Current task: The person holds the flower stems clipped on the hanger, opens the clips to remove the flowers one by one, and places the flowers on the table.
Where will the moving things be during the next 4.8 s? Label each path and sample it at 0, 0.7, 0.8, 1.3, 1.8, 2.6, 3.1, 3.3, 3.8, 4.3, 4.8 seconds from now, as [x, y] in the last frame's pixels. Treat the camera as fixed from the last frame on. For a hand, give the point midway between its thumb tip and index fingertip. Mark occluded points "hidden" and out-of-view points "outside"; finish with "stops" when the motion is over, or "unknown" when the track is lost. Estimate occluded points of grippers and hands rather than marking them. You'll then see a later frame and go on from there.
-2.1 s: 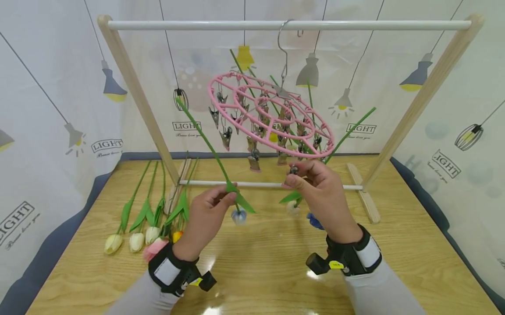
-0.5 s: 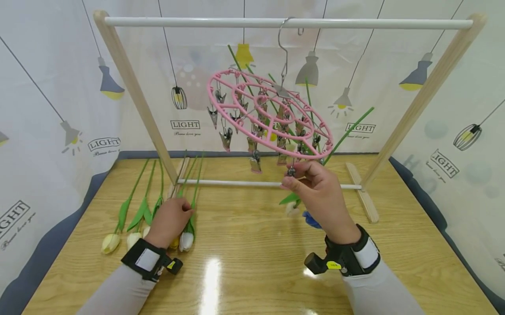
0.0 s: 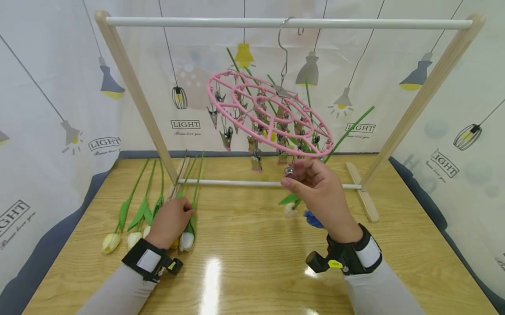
bluish-white tulip: [193, 207] [185, 189] stops
left hand: [197, 209] [227, 151] [240, 151] [276, 151] [274, 150] [247, 145] [236, 142] [229, 138] [223, 132] [227, 151] [259, 171]
right hand: [286, 174] [296, 182] [308, 180] [318, 156] [309, 157] [345, 157] [329, 149] [325, 151] [319, 156] stops

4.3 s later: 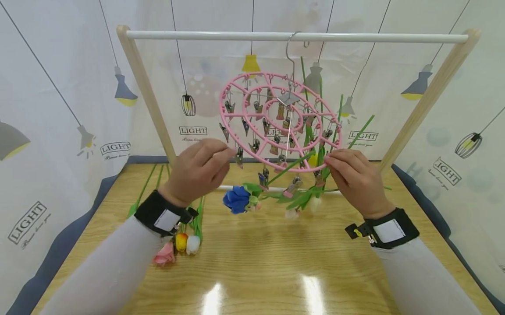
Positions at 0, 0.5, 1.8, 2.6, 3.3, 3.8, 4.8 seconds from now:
pink round clip hanger: [281, 120] [279, 119] [276, 116] [278, 114] [274, 111] stops
pale pink tulip: [281, 174] [281, 174] [281, 174] [266, 178] [277, 176] [277, 176] [274, 171]
blue rose: [238, 199] [238, 199] [238, 199] [248, 178] [223, 209] stops
left hand: [236, 155] [265, 175] [256, 179] [249, 178] [254, 183] [253, 180] [261, 176]
right hand: [324, 162] [324, 161] [268, 185] [258, 179] [254, 186] [255, 186] [255, 191]

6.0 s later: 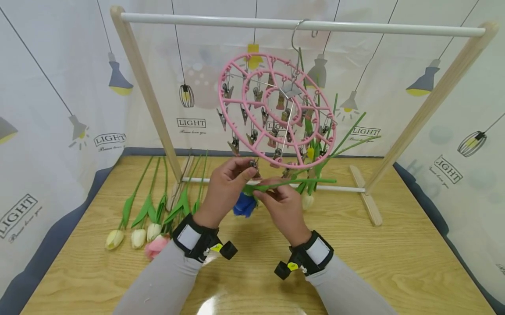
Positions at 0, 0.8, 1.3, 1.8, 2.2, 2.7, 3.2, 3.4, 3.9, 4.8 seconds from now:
pale pink tulip: [280, 183] [297, 182] [344, 172] [388, 168] [423, 178] [405, 208] [399, 210] stops
left hand: [256, 165] [248, 160] stops
right hand: [257, 189] [270, 187] [324, 178] [374, 177] [408, 186] [396, 198] [388, 202] [388, 203] [391, 199] [294, 212]

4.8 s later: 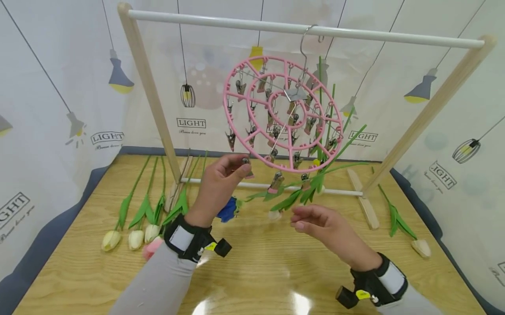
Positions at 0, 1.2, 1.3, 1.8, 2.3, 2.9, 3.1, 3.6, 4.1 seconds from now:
blue rose: [229, 209] [245, 208] [247, 208] [254, 206] [258, 206] [280, 200] stops
left hand: [250, 163] [251, 163] [251, 163] [248, 161] [246, 160] [284, 177] [284, 178] [281, 180] [279, 180]
right hand: [295, 214] [263, 195] [262, 196] [264, 198] [265, 198] [267, 195] [266, 196] stops

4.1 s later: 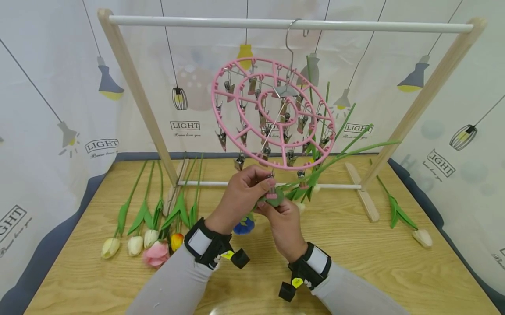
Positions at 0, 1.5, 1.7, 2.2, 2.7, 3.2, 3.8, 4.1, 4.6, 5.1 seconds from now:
blue rose: [271, 200] [277, 210] [285, 210] [340, 195] [401, 178] [406, 196] [395, 222] stops
right hand: [259, 197] [271, 204] [280, 205] [337, 186] [397, 167] [397, 179] [379, 209] [384, 213] [384, 215] [386, 217]

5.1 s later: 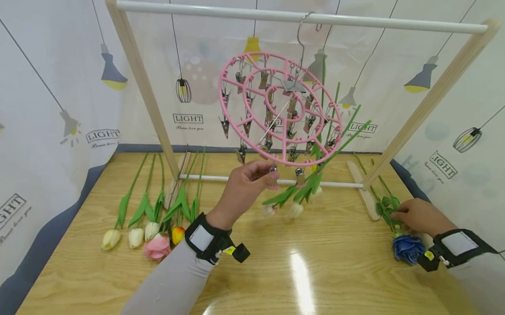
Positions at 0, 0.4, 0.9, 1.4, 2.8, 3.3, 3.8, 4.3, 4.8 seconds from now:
left hand: [277, 171] [277, 171] [277, 172] [276, 172] [268, 167] [294, 180] [293, 182] [291, 182] [289, 184]
right hand: [387, 216] [368, 189] [313, 192] [291, 190] [288, 197] [284, 200] [281, 202] stops

